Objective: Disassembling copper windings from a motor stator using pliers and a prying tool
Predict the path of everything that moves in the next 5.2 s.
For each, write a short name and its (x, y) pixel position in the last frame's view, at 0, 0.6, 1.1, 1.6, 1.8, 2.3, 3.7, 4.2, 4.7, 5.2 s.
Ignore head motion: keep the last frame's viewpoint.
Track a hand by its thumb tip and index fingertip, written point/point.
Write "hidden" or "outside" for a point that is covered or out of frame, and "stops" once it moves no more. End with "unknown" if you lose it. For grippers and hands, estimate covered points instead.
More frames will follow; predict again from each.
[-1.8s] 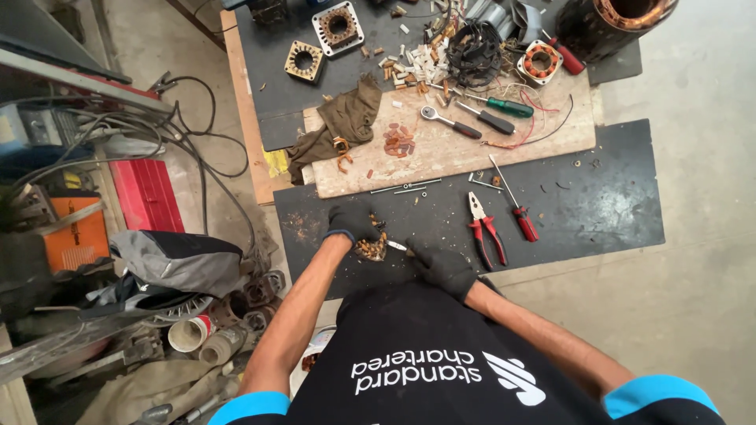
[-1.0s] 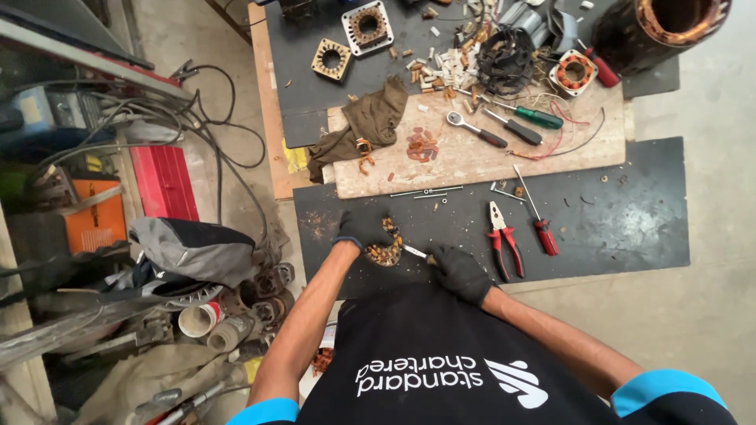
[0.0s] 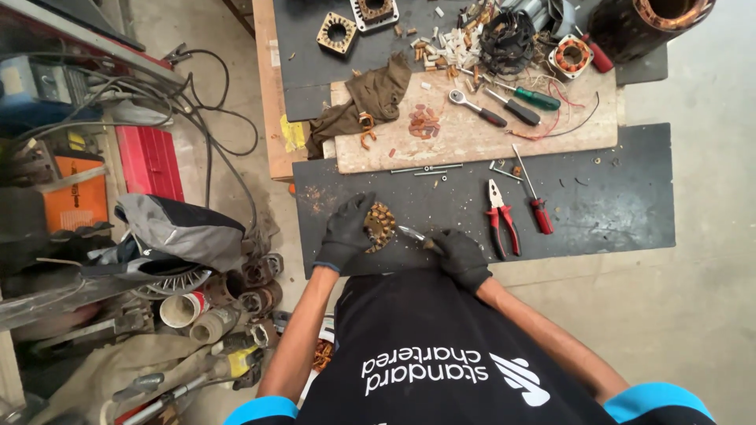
round copper-wound motor stator: (374, 227) (372, 230) (376, 230) (379, 228) (379, 222) (387, 225) (386, 222) (386, 217) (380, 212) (379, 210)
dark-handled cutting pliers: (425, 240) (426, 243) (436, 233) (454, 242) (447, 247) (441, 236) (438, 247) (429, 241) (423, 233) (419, 234)
left hand: (372, 237)/(374, 194) (373, 251)/(366, 220) (387, 223)/(376, 199) (383, 237)/(377, 216) (382, 231)/(370, 213) (380, 238)/(377, 220) (381, 233)/(379, 212) (384, 222)/(380, 207) (384, 221)/(374, 206) (382, 215)/(373, 202)
right hand: (431, 256)/(432, 240) (433, 258)/(432, 243) (437, 252)/(433, 247) (456, 277)/(446, 254) (454, 279)/(437, 255) (454, 251)/(441, 239) (455, 261)/(447, 250) (441, 266)/(424, 253) (422, 248)/(421, 243) (405, 248)/(414, 242)

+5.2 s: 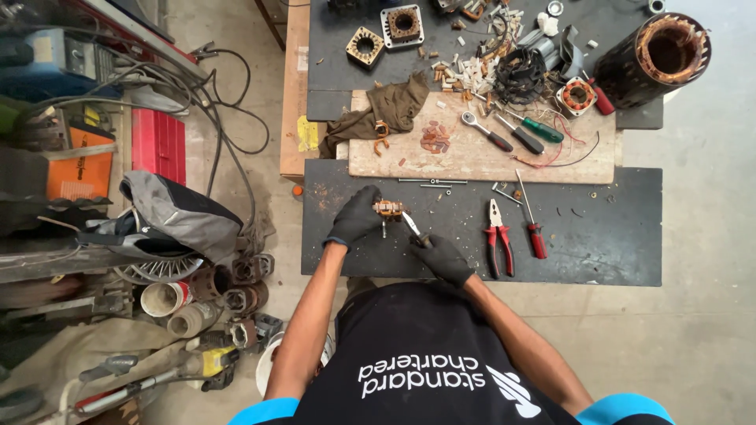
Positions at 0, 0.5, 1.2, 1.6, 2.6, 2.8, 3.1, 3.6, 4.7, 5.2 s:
round copper-wound motor stator: (386, 209) (387, 210) (396, 190) (392, 198) (386, 210) (385, 210) (384, 210) (388, 209) (392, 209) (375, 212)
dark-handled cutting pliers: (421, 237) (419, 236) (420, 234) (419, 233) (425, 233) (422, 234) (416, 234) (424, 232) (431, 233) (448, 229)
left hand: (389, 213)/(381, 200) (389, 217)/(380, 201) (401, 194)/(395, 182) (393, 205)/(392, 187) (391, 211)/(380, 203) (389, 212)/(380, 204) (389, 211)/(380, 202) (388, 211)/(383, 201) (396, 209)/(387, 200) (377, 208)/(371, 189)
right hand: (407, 249)/(415, 246) (411, 244)/(416, 229) (410, 245)/(418, 227) (411, 244)/(419, 225) (418, 248)/(428, 243) (413, 247)/(424, 239) (408, 247)/(417, 231) (416, 246)/(423, 233) (426, 247)/(433, 239) (434, 233)/(441, 239)

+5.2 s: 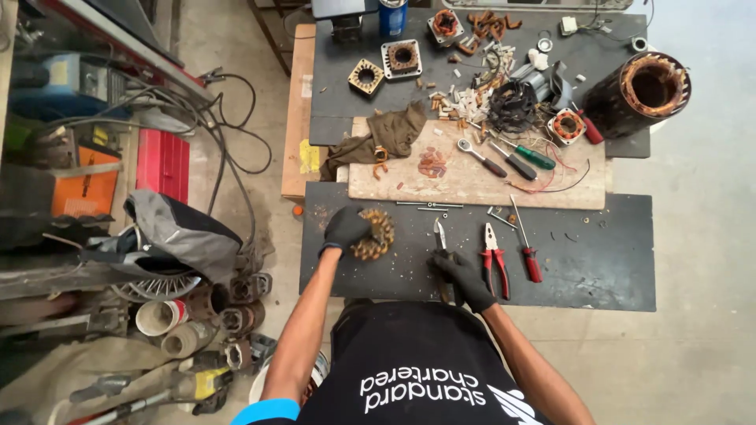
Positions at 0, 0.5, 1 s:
round copper-wound motor stator: (372, 234) (359, 259) (365, 257)
dark-handled cutting pliers: (443, 251) (429, 263) (424, 262)
left hand: (373, 230)/(368, 211) (352, 256)/(356, 250) (367, 241)/(361, 219)
right hand: (429, 255)/(436, 261) (434, 281)/(429, 267) (423, 269)/(423, 268)

